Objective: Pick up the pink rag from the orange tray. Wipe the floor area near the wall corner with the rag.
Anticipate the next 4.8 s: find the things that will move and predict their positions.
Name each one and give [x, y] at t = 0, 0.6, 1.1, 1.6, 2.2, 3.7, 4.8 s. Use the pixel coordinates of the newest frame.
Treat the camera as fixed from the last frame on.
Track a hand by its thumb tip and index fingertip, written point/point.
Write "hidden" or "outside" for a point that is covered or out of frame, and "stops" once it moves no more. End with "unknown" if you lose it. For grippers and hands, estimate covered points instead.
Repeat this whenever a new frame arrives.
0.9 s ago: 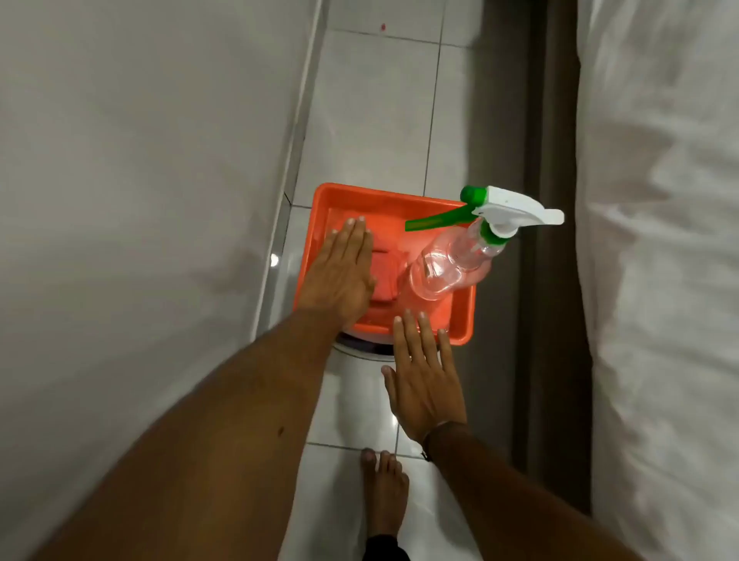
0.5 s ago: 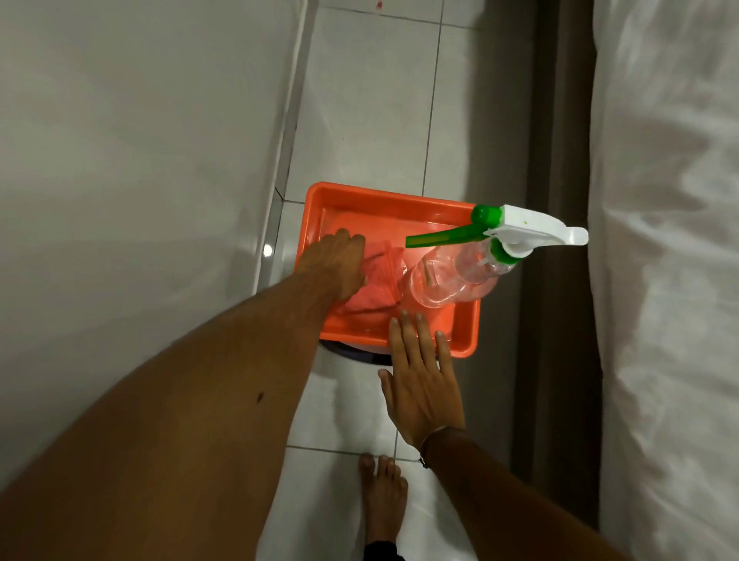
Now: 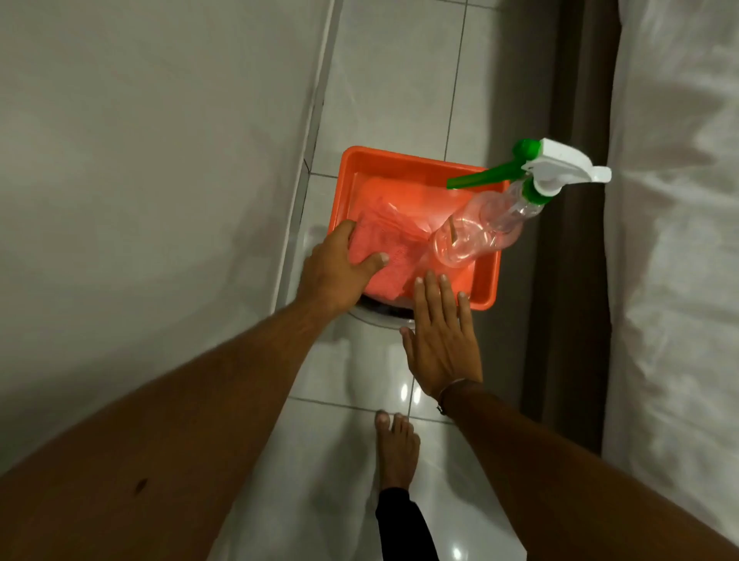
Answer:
folded pink rag: [383, 248] [307, 483] [309, 434] [303, 431] [287, 390] [274, 460] [272, 477]
left hand: [388, 261]/[363, 236] [301, 492]/[291, 486] [303, 439]/[289, 428] [329, 445]/[311, 412] [305, 396]/[292, 371] [294, 460]/[280, 436] [291, 470]/[277, 446]
right hand: [408, 330]/[426, 284] [361, 491]/[379, 446] [351, 451]/[366, 420] stops

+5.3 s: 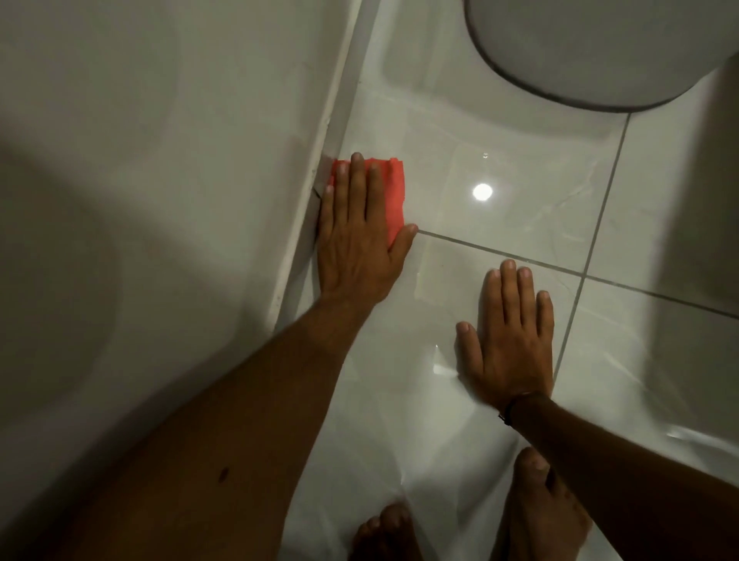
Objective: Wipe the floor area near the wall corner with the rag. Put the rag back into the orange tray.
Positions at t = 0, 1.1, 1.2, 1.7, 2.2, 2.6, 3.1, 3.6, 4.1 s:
folded pink rag: [368, 200] [361, 203] [363, 189] [314, 418] [334, 445] [426, 396] hidden outside outside
left hand: [409, 223]/[367, 171] [397, 210]/[358, 171] [402, 201]/[362, 164] [339, 436]/[299, 391] [340, 442]/[318, 449] [475, 415]/[383, 345] unknown
right hand: [468, 321]/[503, 271] [467, 320]/[503, 270] [467, 320]/[504, 269] [468, 320]/[506, 270] [470, 323]/[507, 272] [577, 332]/[642, 244] outside outside outside

